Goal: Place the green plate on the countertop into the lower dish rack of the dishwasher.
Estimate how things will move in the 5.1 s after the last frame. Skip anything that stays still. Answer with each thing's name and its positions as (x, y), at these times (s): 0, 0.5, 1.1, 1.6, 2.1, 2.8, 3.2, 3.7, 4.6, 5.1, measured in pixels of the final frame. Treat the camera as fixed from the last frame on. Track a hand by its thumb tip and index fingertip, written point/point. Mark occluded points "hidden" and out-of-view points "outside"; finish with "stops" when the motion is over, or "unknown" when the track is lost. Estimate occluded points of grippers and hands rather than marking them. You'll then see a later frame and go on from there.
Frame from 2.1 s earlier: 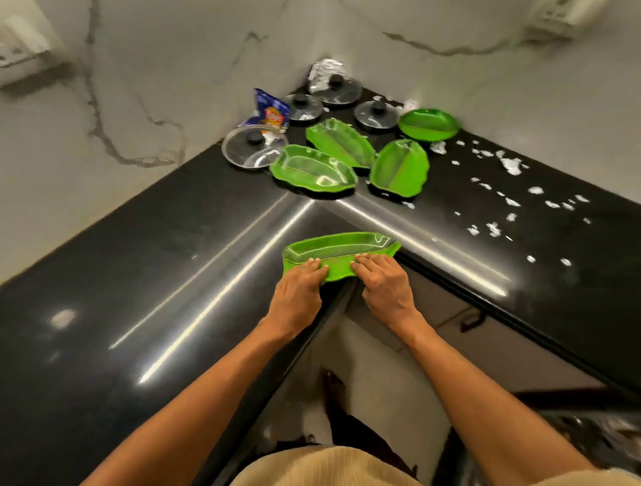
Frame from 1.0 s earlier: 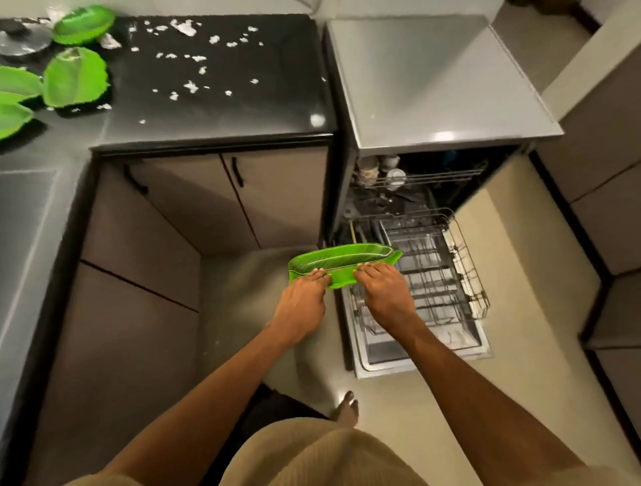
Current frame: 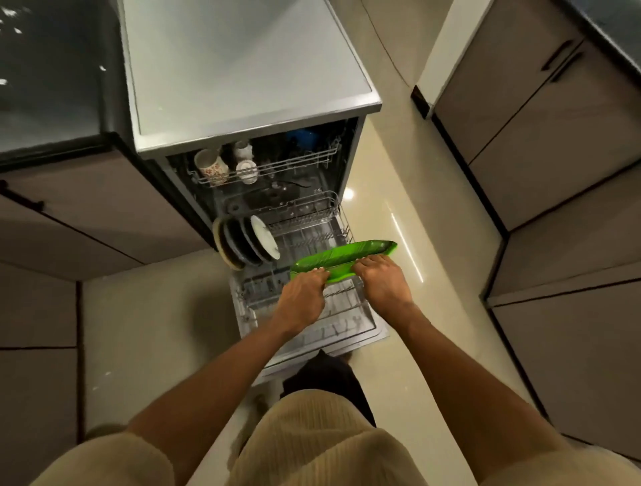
green leaf-shaped plate: (343, 261) (412, 216) (446, 198) (403, 186) (375, 186) (359, 188) (353, 196) (349, 199) (347, 201) (345, 203)
left hand: (317, 289)/(327, 276) (378, 253)/(380, 249) (417, 243)/(410, 235) (392, 229)/(386, 224) (374, 221)/(369, 220) (356, 216)/(355, 219) (351, 222)/(349, 224) (346, 224)/(346, 226) (345, 225)/(345, 226) (351, 228)/(338, 235)
right hand: (364, 282)/(357, 277) (420, 240)/(407, 241) (437, 209)/(422, 214) (395, 187)/(383, 197) (366, 180)/(358, 194) (348, 182)/(346, 194) (343, 189)/(342, 202) (337, 194)/(334, 205) (335, 200)/(332, 206) (346, 199)/(325, 203)

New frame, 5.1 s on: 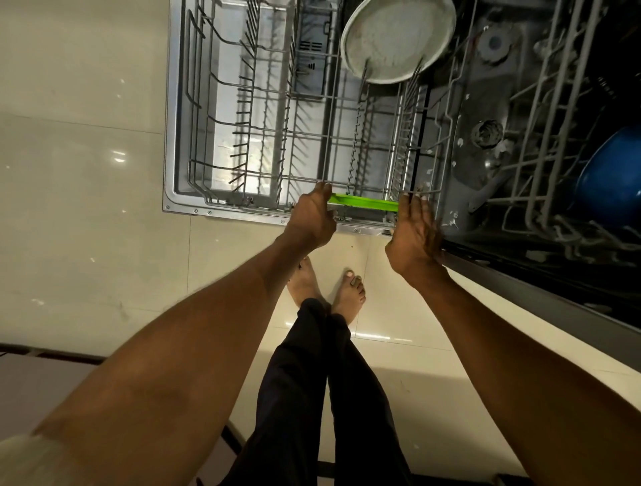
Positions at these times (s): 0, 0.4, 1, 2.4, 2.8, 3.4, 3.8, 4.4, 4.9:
left hand: (328, 214)/(329, 187) (326, 228)/(324, 176) (222, 174)/(207, 79) unknown
right hand: (396, 240)/(409, 194) (375, 254)/(410, 193) (263, 187)/(290, 85) unknown

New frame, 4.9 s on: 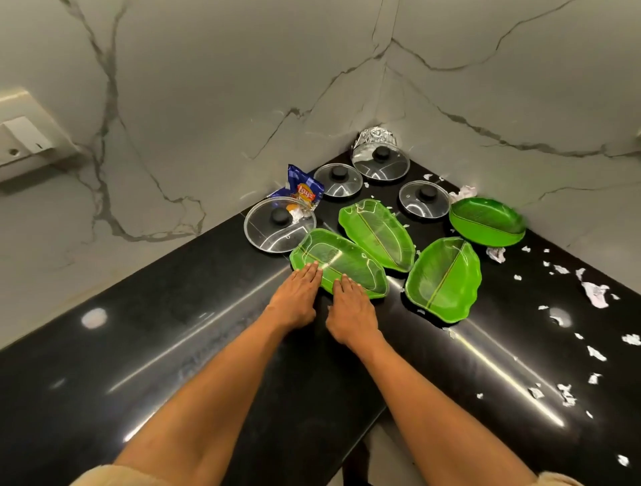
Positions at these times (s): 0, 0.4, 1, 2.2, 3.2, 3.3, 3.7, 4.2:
green leaf-shaped plate: (339, 263) (346, 280) (343, 306) outside outside hidden hidden hidden
left hand: (309, 304)/(319, 265) (305, 313)/(324, 282) (313, 373)/(323, 338) outside unknown
right hand: (330, 305)/(339, 274) (360, 331)/(348, 314) (379, 342)/(359, 319) outside unknown

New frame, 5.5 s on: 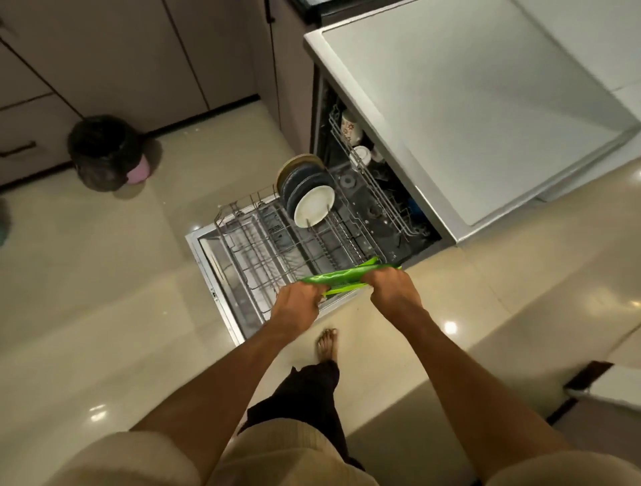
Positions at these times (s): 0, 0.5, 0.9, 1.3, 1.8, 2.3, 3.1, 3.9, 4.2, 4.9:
green leaf-shaped plate: (343, 276) (344, 255) (345, 253) (349, 258) (352, 263) (348, 264) stops
left hand: (311, 299)/(329, 286) (330, 268)/(331, 265) (327, 268)/(331, 263) (337, 267)/(337, 268) (340, 269)/(338, 271) (336, 273)/(332, 270) (336, 274)/(327, 265) (342, 284)/(329, 265) (339, 281)/(324, 258) (227, 263)/(214, 221)
right hand: (378, 287)/(360, 276) (378, 252)/(358, 251) (378, 253)/(359, 248) (374, 252)/(361, 250) (374, 254)/(361, 254) (371, 256)/(358, 254) (363, 270)/(366, 247) (359, 275)/(362, 249) (348, 278)/(350, 253) (237, 256)/(248, 223)

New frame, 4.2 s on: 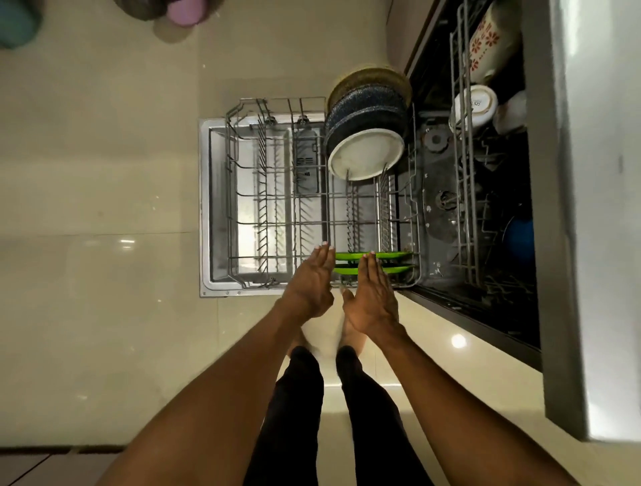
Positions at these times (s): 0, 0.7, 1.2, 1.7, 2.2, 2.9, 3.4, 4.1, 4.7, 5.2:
left hand: (330, 284)/(328, 241) (118, 196)/(110, 106) outside unknown
right hand: (346, 285)/(370, 252) (136, 192)/(180, 138) outside unknown

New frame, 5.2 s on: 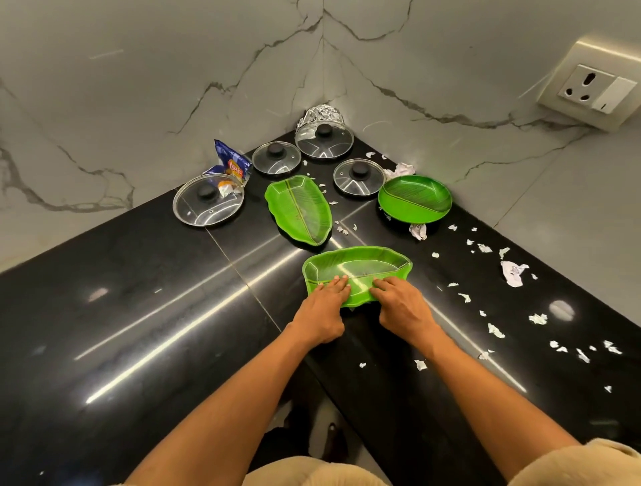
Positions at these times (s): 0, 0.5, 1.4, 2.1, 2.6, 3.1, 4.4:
green leaf-shaped plate: (357, 274) (342, 261) outside outside hidden hidden outside
left hand: (335, 314)/(350, 278) (301, 299)/(325, 281) outside outside unknown
right hand: (392, 314)/(380, 304) (378, 300)/(358, 269) outside outside unknown

